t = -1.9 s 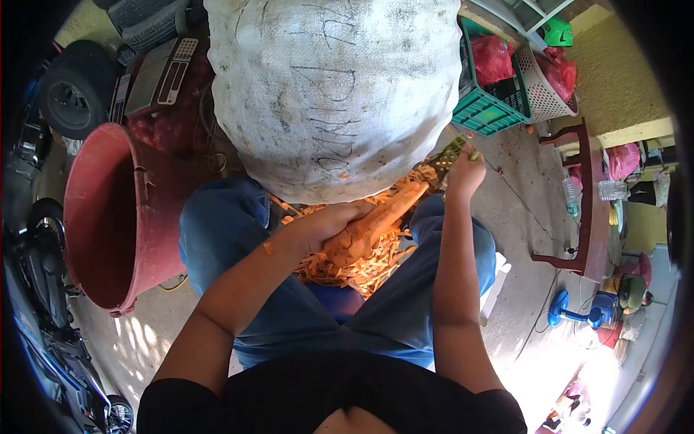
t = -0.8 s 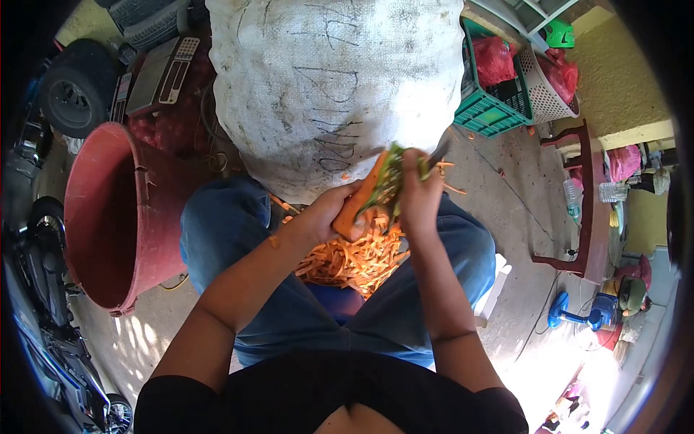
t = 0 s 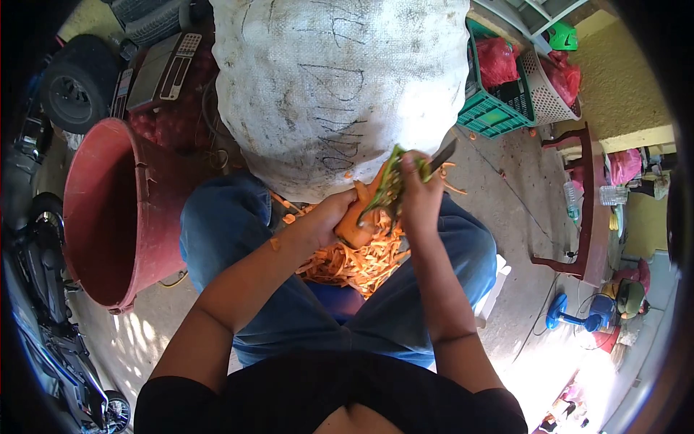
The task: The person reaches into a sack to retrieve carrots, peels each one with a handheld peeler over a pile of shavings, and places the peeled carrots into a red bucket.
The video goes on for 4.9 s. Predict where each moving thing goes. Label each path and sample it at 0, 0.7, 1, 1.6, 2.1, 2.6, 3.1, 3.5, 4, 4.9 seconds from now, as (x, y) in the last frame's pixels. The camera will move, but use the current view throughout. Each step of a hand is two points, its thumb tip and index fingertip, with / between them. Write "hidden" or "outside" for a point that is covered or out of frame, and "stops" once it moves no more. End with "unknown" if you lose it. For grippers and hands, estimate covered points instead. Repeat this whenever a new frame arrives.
large orange carrot: (361, 212) (368, 213) (377, 226) (364, 227) (367, 210) (378, 230) (362, 202) (360, 201) (373, 219) (368, 217)
green handheld peeler: (386, 189) (399, 184) (430, 167) (377, 194) (411, 178) (457, 161) (389, 188) (391, 185) (474, 164) (462, 165)
small kitchen knife: (439, 158) (454, 165) (463, 160) (412, 173) (462, 159) (487, 163) (436, 167) (445, 167) (503, 172) (496, 169)
left hand: (366, 189)/(382, 199) (365, 195)/(382, 205) (373, 203)/(390, 216) (367, 196)/(384, 205) (369, 191)/(377, 199) (371, 205)/(381, 224) (364, 180)/(377, 191) (356, 182)/(369, 189) (370, 197)/(381, 214) (365, 194)/(378, 210)
right hand: (405, 157)/(401, 159) (428, 158)/(418, 160) (453, 145)/(446, 151) (398, 163)/(397, 168) (439, 151)/(430, 153) (478, 149)/(470, 152) (416, 158)/(410, 160) (419, 157)/(409, 162) (495, 154)/(487, 155) (488, 150)/(476, 150)

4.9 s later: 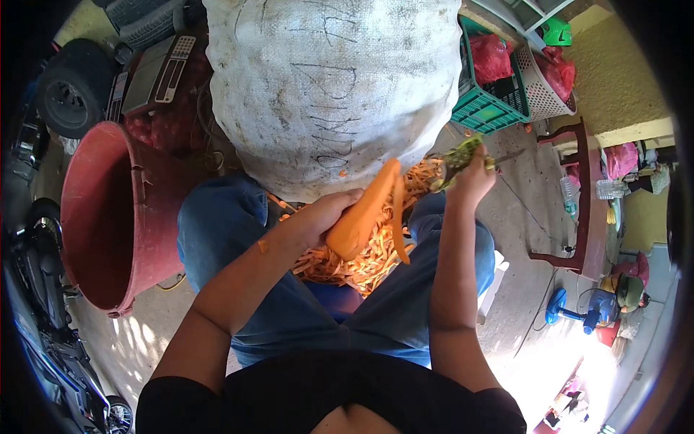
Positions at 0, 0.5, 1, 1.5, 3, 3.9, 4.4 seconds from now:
large orange carrot: (363, 215) (371, 227) (353, 230) (358, 221) (366, 187) (347, 156) (351, 159)
green handheld peeler: (457, 161) (433, 165) (363, 199) (398, 176) (396, 212) (356, 278) (344, 277)
small kitchen knife: (491, 164) (468, 161) (403, 173) (455, 154) (400, 177) (338, 247) (327, 248)
left hand: (359, 191)/(373, 207) (371, 204)/(385, 223) (355, 186)/(373, 195) (366, 193)/(380, 212) (356, 207)/(355, 190) (349, 173)/(345, 155) (351, 175)/(345, 158)
right hand: (482, 145)/(470, 146) (457, 146)/(447, 151) (383, 166)/(381, 170) (426, 149)/(415, 155) (390, 183)/(394, 179) (336, 253)/(336, 249) (323, 258)/(324, 253)

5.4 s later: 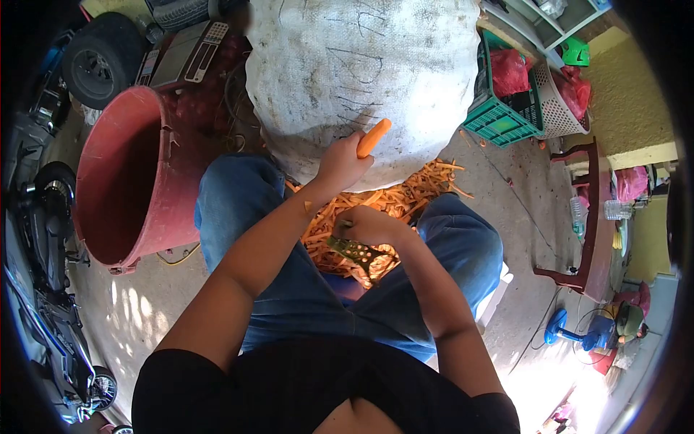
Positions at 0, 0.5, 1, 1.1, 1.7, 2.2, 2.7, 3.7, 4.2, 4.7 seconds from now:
large orange carrot: (377, 150) (380, 154) (382, 157) (382, 157) (355, 139) (363, 155) (390, 170) (379, 160) (377, 162) (383, 164)
green handheld peeler: (359, 254) (368, 251) (364, 249) (364, 252) (387, 234) (366, 216) (404, 200) (401, 208) (406, 204) (401, 209)
small kitchen knife: (345, 224) (353, 222) (348, 219) (347, 225) (375, 204) (389, 155) (441, 142) (391, 159) (402, 161) (398, 164)
right hand: (339, 234)/(337, 231) (344, 233)/(351, 232) (339, 231)/(341, 228) (340, 236)/(343, 232) (367, 215)/(367, 212) (372, 169)/(363, 164) (418, 148)/(412, 147) (405, 163)/(411, 169) (413, 173)/(420, 177) (411, 172)/(415, 175)

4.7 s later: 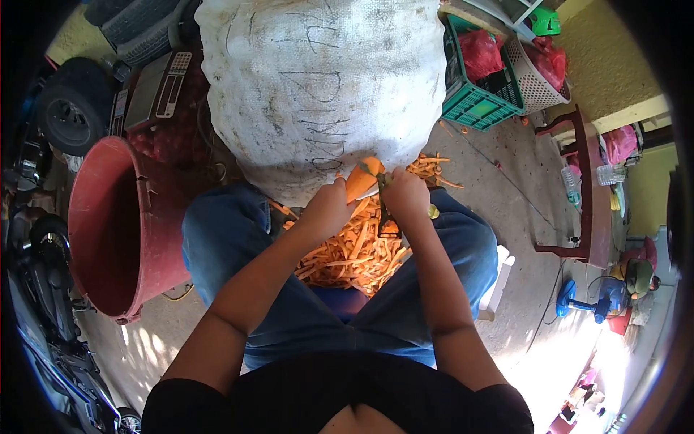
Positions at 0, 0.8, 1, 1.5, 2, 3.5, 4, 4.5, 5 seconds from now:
large orange carrot: (360, 180) (365, 183) (364, 178) (364, 182) (365, 204) (377, 190) (354, 201) (350, 187) (334, 180)
green handheld peeler: (387, 220) (400, 209) (394, 217) (400, 224) (401, 235) (395, 208) (429, 162) (422, 161) (413, 168)
small kitchen knife: (376, 175) (402, 168) (387, 180) (388, 185) (393, 191) (407, 146) (473, 144) (470, 145) (460, 147)
left hand: (355, 203)/(343, 194) (358, 211)/(358, 186) (363, 211)/(368, 184) (363, 207)/(364, 190) (358, 228)/(365, 212) (340, 178)/(359, 185) (351, 185)/(371, 197) (345, 173)/(373, 182) (326, 173)/(350, 185)
right hand: (391, 182)/(396, 183) (401, 176)/(403, 170) (390, 186)/(391, 178) (393, 193)/(396, 184) (384, 191)/(389, 183) (390, 160)/(388, 170) (454, 137)/(445, 143) (449, 137)/(439, 139) (439, 140)/(427, 140)

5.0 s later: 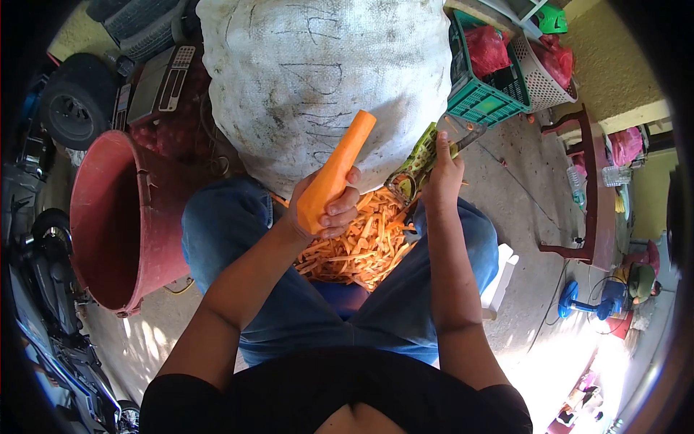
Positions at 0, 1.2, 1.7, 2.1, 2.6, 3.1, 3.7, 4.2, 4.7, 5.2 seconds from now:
large orange carrot: (334, 174) (361, 207) (352, 217) (374, 228) (318, 163) (320, 160) (318, 158) (315, 157) (321, 161) (349, 173)
green handheld peeler: (416, 163) (402, 165) (361, 189) (446, 152) (381, 214) (375, 220) (369, 225) (380, 216) (381, 218) (407, 180)
small kitchen knife: (465, 142) (442, 156) (400, 161) (476, 148) (437, 166) (436, 182) (422, 198) (436, 182) (439, 179) (452, 142)
left hand: (326, 167)/(350, 179) (357, 181)/(374, 191) (353, 182)/(370, 188) (363, 204)/(375, 215) (307, 158)/(342, 159) (312, 153)/(343, 151) (312, 152)/(344, 145) (306, 153)/(342, 147) (310, 153)/(347, 151) (337, 158)/(356, 161)
right hand: (443, 135)/(431, 135) (426, 141)/(422, 150) (383, 150)/(384, 159) (465, 137)/(459, 148) (399, 161)/(383, 180) (398, 177)/(378, 185) (389, 186)/(369, 190) (400, 171)/(381, 179) (401, 172)/(382, 181) (425, 142)/(415, 147)

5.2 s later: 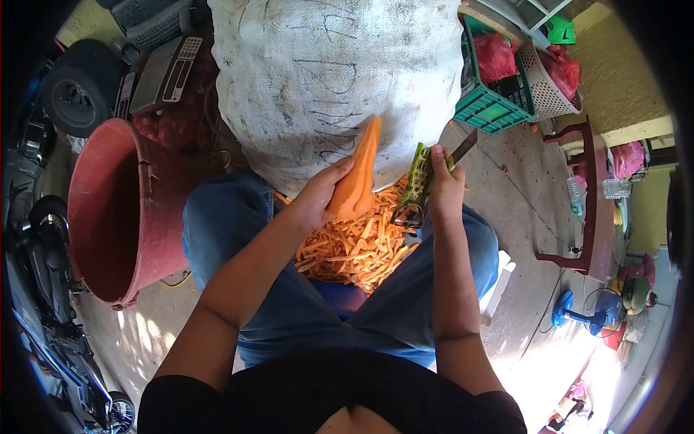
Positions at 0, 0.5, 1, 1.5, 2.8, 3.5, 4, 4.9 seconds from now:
large orange carrot: (358, 174) (358, 170) (350, 174) (109, 168) hidden hidden hidden hidden
green handheld peeler: (415, 184) (403, 192) (401, 200) (424, 194) (421, 162) (420, 164) (427, 171) (392, 188)
small kitchen knife: (462, 149) (429, 150) (409, 163) (437, 157) (423, 135) (423, 133) (453, 138) (438, 161)
large orange carrot: hidden hidden hidden hidden hidden outside outside (377, 194)
left hand: (347, 158)/(365, 162) (352, 195)/(348, 170) (347, 197)/(335, 180) (108, 174)/(101, 160) outside outside outside/(352, 5) (373, 176)/(394, 186)
right hand: (435, 147)/(424, 152) (410, 153)/(407, 163) (399, 163)/(404, 169) (430, 161)/(432, 165) (422, 137)/(425, 138) (420, 136)/(423, 138) (440, 137)/(433, 143) (416, 160)/(412, 165)

